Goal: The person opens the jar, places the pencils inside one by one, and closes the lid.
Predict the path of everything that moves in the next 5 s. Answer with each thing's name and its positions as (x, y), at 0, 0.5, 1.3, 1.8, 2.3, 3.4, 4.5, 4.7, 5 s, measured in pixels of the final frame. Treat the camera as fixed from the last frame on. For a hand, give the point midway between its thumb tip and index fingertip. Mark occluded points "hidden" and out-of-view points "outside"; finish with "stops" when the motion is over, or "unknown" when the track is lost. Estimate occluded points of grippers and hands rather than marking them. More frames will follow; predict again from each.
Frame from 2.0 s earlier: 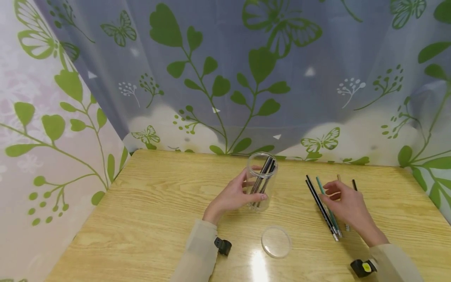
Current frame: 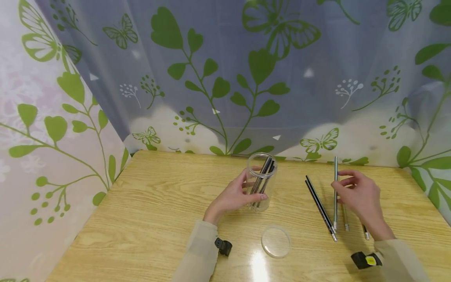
teal pencil: (335, 193) (337, 177) (337, 156) (333, 147) (326, 139) (294, 136) (267, 154) (263, 164) (261, 172)
right hand: (329, 176) (336, 167) (340, 149) (338, 141) (333, 134) (301, 125) (275, 136) (270, 144) (268, 150)

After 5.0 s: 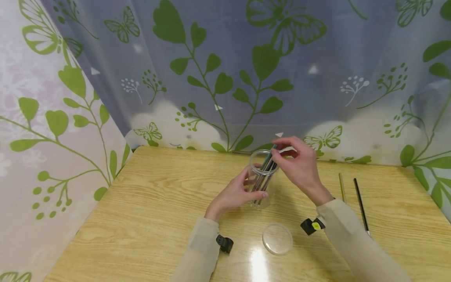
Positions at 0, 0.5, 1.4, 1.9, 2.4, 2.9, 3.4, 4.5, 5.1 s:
right hand: (271, 148) (268, 152) (271, 155) (290, 160) (307, 167) (313, 177) (313, 189) (306, 195) (309, 188)

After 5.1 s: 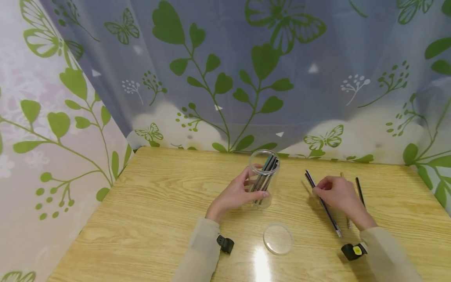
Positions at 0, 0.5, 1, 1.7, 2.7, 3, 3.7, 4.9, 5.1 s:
dark blue pencil: (323, 203) (321, 181) (329, 157) (319, 128) (276, 139) (269, 151) (262, 170) (261, 178) (261, 179)
right hand: (310, 188) (316, 167) (328, 150) (321, 122) (276, 131) (267, 136) (257, 150) (258, 159) (257, 161)

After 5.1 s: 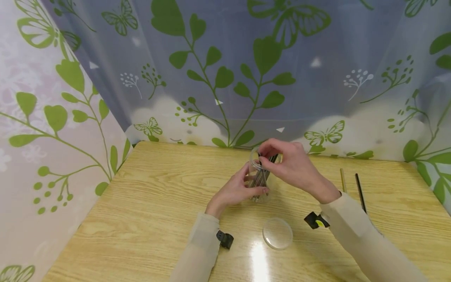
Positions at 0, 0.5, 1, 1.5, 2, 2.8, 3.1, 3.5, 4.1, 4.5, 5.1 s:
black pencil: (321, 199) (321, 199) (321, 199) (321, 199) (321, 199) (321, 199) (321, 199) (320, 198) (323, 193) (325, 180) (322, 164)
right hand: (258, 157) (256, 157) (262, 152) (287, 154) (304, 167) (308, 181) (307, 182) (306, 183) (310, 176) (315, 162) (317, 149)

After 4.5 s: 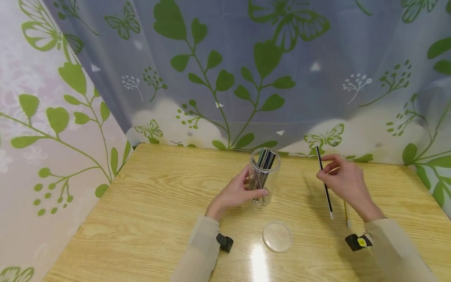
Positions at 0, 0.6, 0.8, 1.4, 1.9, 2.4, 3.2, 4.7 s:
black pencil: (325, 183) (321, 166) (318, 160) (310, 140) (303, 127) (287, 125) (274, 136) (266, 169)
right hand: (315, 165) (316, 151) (315, 146) (309, 129) (304, 118) (289, 116) (274, 125) (264, 148)

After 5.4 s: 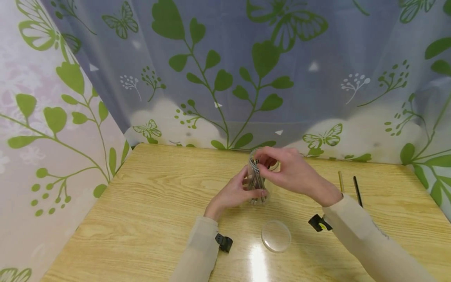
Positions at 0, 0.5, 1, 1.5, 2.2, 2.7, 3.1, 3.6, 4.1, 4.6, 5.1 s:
gold pencil: (342, 186) (342, 186) (342, 186) (342, 186) (342, 186) (342, 186) (342, 186) (342, 186) (342, 201) (345, 202) (340, 186)
right hand: (255, 163) (253, 165) (252, 164) (267, 151) (304, 162) (324, 174) (333, 178) (333, 181) (337, 185) (338, 181) (338, 167)

